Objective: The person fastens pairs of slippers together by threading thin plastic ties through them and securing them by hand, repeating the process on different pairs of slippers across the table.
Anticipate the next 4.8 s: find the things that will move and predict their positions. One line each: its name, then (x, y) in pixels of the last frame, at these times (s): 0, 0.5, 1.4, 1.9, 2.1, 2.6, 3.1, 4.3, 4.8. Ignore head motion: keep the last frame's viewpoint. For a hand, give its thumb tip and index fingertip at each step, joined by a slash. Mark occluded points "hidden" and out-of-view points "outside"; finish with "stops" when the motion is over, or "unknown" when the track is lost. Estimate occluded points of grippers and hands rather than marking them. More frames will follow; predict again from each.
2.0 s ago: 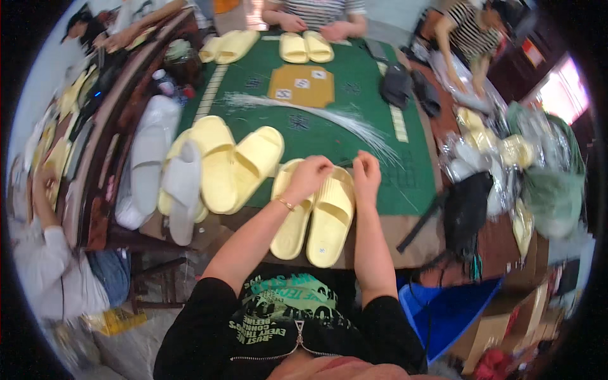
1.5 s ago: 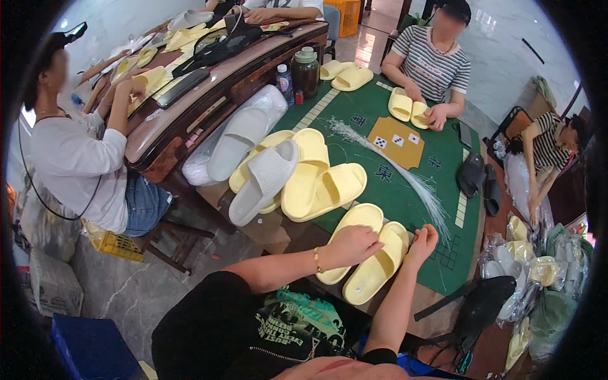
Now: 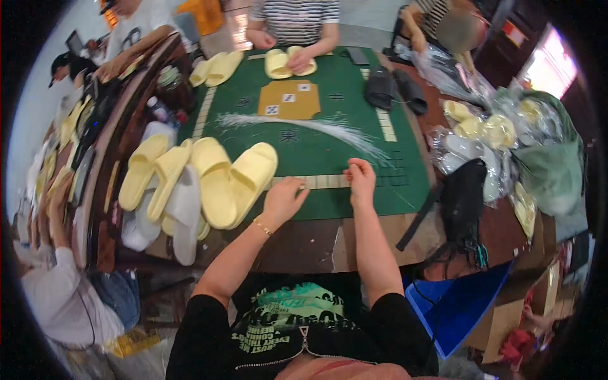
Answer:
pair of black slippers: (393, 90) (393, 90) (400, 72) (374, 138) (330, 172) (332, 197) (334, 206) (315, 228) (315, 228)
left hand: (307, 191)/(303, 185) (310, 188)/(306, 184) (309, 187)/(305, 185) (289, 175)/(289, 167) (293, 191)/(284, 179) (314, 181)/(302, 169) (304, 186)/(294, 168) (319, 180)/(320, 169) (330, 168)/(327, 165)
right hand: (352, 165)/(351, 161) (389, 117)/(390, 114) (424, 79)/(419, 84) (431, 103)/(427, 104) (371, 171)/(373, 170) (371, 183)/(374, 179) (366, 183)/(369, 177) (333, 172)/(332, 170) (333, 159)/(332, 150)

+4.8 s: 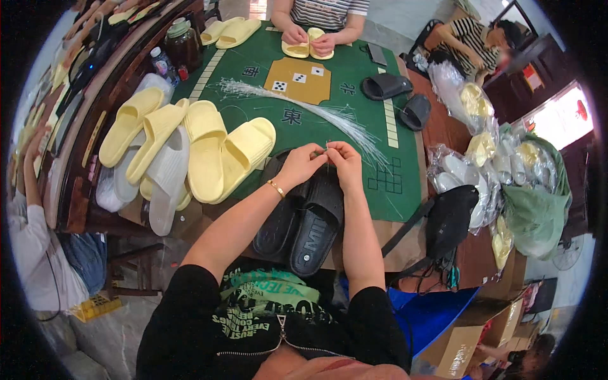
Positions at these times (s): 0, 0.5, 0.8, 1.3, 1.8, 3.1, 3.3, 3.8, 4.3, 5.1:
thin plastic tie: (326, 150) (311, 147) (310, 151) (317, 151) (317, 150) (316, 153) (317, 150) (318, 153) (317, 151) (313, 149)
left hand: (324, 157)/(321, 154) (308, 145)/(310, 147) (307, 143)/(308, 139) (315, 151)/(316, 151) (311, 147)/(311, 148) (315, 156)/(315, 154) (308, 147)/(308, 146) (312, 151)/(312, 150) (311, 150)/(311, 148) (308, 148)/(307, 146)
right hand: (330, 149)/(330, 140) (316, 157)/(315, 153) (313, 159)/(313, 158) (319, 156)/(320, 155) (323, 154)/(325, 153) (320, 156)/(322, 155) (327, 153)/(328, 153) (324, 154)/(325, 153) (326, 153)/(327, 152) (319, 151)/(318, 152)

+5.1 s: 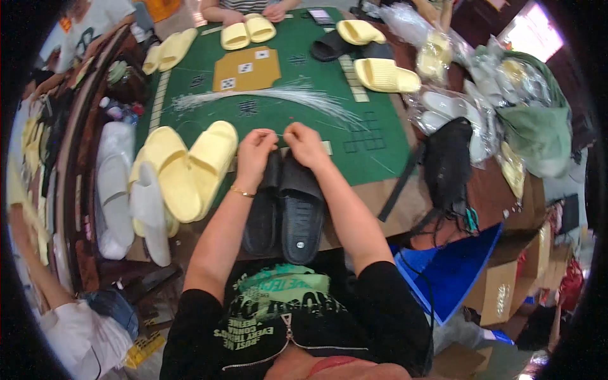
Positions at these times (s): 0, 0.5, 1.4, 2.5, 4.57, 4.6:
pair of black slippers: (285, 205) (285, 205) (185, 163) (127, 170) stops
left hand: (274, 135)/(274, 134) (262, 132)/(257, 124) (162, 182)/(153, 177) (270, 176)/(264, 159) (283, 180)/(277, 169) (282, 181)/(276, 169)
right hand: (287, 135)/(288, 136) (297, 133)/(296, 138) (335, 114)/(332, 115) (358, 99)/(360, 96) (355, 52)/(366, 46) (353, 51)/(365, 46)

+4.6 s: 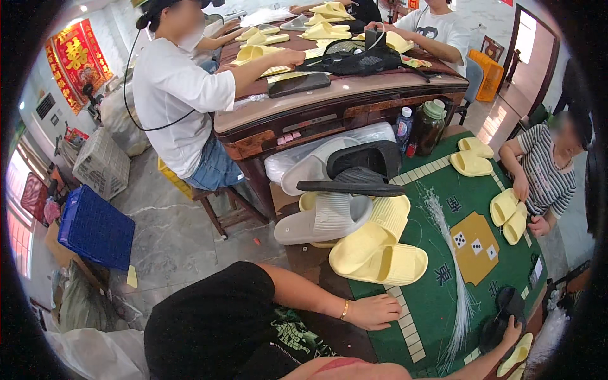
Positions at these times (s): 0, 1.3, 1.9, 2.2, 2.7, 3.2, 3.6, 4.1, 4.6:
pair of black slippers: (503, 318) (374, 352) (384, 351) (375, 347) (366, 346) (371, 339) stops
thin plastic tie: hidden hidden hidden hidden hidden (437, 316) (431, 317) (434, 319) (426, 307)
left hand: (386, 325)/(396, 318) (399, 319)/(406, 297) (404, 307)/(412, 290) (395, 322)/(408, 306) (427, 315)/(422, 309) (431, 312)/(435, 313) (430, 315)/(432, 312) (429, 317)/(432, 313) (425, 300)/(427, 299)
right hand: (512, 316)/(519, 321) (384, 362)/(396, 358) (403, 352)/(407, 356) (384, 341)/(397, 345) (428, 341)/(428, 342) (433, 318)/(434, 312) (434, 319)/(433, 316) (436, 321)/(437, 320) (425, 314)/(428, 313)

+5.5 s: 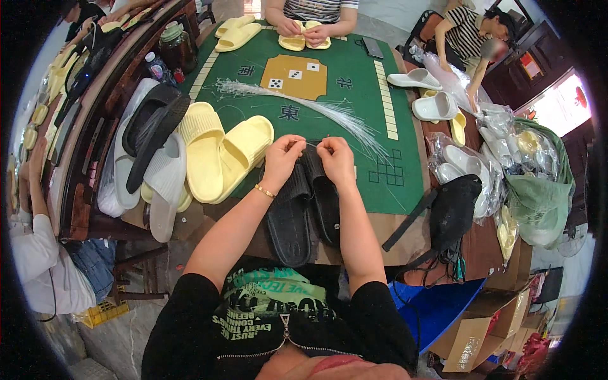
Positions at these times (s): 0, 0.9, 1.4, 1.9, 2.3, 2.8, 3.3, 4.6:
left hand: (301, 142)/(303, 141) (316, 147)/(317, 129) (463, 341)/(504, 315) outside (420, 309)/(457, 292) (309, 131)/(315, 109) (298, 146)/(298, 143) (315, 191)/(301, 197)

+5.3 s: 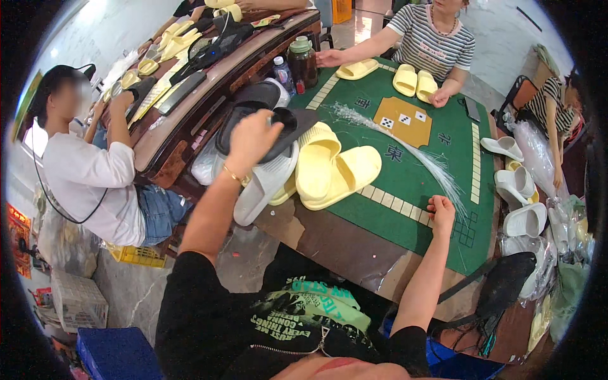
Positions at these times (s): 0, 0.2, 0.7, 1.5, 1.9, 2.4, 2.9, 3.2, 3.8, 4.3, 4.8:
pair of light grey slippers: (520, 204) (520, 204) (520, 204) (526, 207) (530, 225) (535, 200) (548, 234) (461, 241) (389, 237) (390, 242) (390, 242)
left hand: (281, 126)/(271, 116) (331, 154)/(323, 125) (390, 187)/(393, 170) (386, 212)/(387, 207) (395, 220)/(395, 215) (396, 217)/(392, 215) (392, 208)/(392, 199) (381, 189)/(390, 186) (374, 210)/(377, 196) (373, 237)/(381, 229) (381, 245)/(380, 241)
right hand: (436, 195)/(434, 197) (436, 198)/(433, 200) (435, 196)/(431, 198) (509, 204)/(521, 207) (515, 221)/(525, 235) (547, 211)/(545, 209) (550, 276)/(556, 243) (444, 284)/(461, 261) (423, 263)/(436, 254) (429, 255)/(433, 248) (428, 245)/(429, 238)

